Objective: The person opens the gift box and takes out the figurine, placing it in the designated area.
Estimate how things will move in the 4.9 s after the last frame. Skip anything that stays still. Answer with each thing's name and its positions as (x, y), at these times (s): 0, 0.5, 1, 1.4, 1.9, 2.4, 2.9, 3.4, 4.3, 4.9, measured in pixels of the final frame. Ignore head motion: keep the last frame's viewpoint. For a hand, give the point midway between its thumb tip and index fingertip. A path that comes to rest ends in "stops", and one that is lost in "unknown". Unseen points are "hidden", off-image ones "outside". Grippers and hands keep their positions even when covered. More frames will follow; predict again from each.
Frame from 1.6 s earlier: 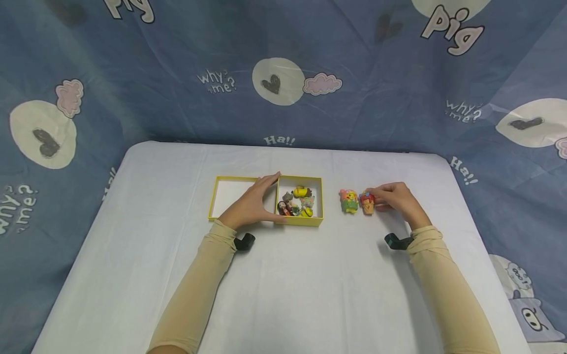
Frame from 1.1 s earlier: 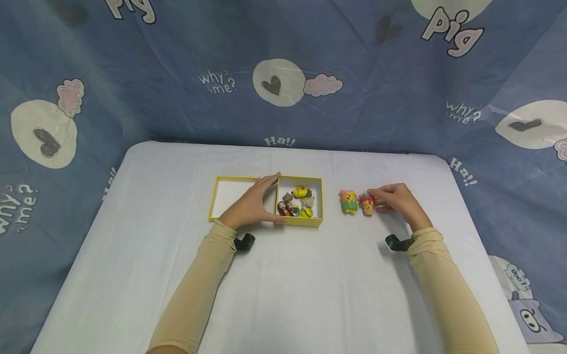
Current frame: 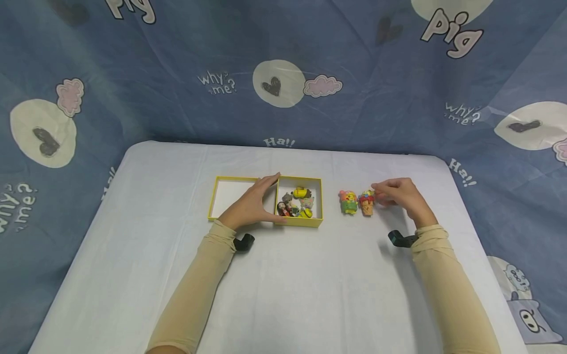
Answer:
right hand: (364, 187) (359, 182) (346, 182) (333, 185) (318, 189) (307, 190) (297, 192) (291, 196) stops

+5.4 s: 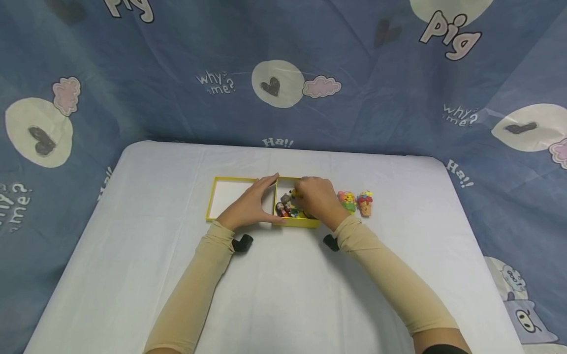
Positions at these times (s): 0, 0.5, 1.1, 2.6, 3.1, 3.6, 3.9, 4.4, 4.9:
yellow minion figurine with dark outfit: (297, 193) (298, 191) (302, 188) (334, 185) (343, 188) (356, 189) (362, 190) (373, 192) (382, 197)
right hand: (289, 197) (287, 195) (292, 190) (325, 184) (336, 186) (349, 189) (356, 188) (369, 190) (377, 194)

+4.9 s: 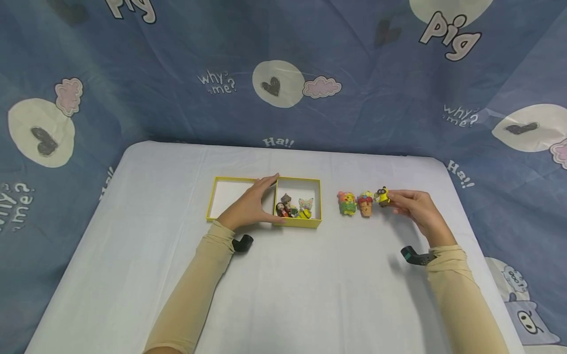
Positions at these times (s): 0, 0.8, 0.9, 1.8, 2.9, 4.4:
right hand: (378, 194) (379, 202) (378, 203) (380, 204) (381, 197) (326, 196)

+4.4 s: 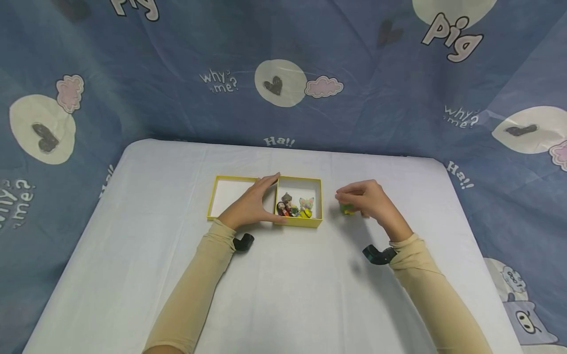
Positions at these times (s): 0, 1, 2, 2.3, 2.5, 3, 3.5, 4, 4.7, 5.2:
right hand: (327, 196) (303, 199) (296, 214) (296, 214) (295, 215) (293, 214) (294, 214) (291, 208) (294, 207) (291, 211)

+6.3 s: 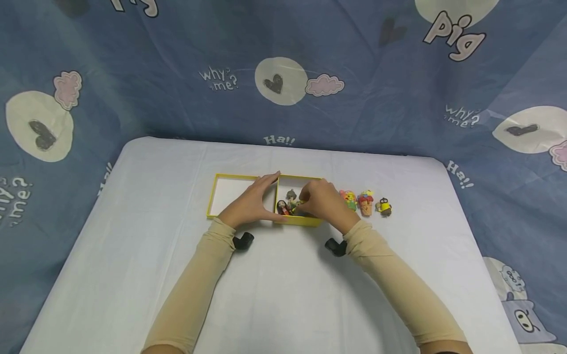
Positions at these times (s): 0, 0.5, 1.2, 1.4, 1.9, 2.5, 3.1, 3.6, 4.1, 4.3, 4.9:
yellow minion figurine with blue overalls: (302, 206) (304, 205) (308, 204) (312, 203) (321, 205) (345, 204) (367, 202) (384, 203) (395, 205) (398, 206) (400, 208)
right hand: (289, 206) (292, 203) (298, 201) (302, 200) (313, 201) (335, 200) (358, 196) (375, 197) (385, 198) (388, 199) (390, 201)

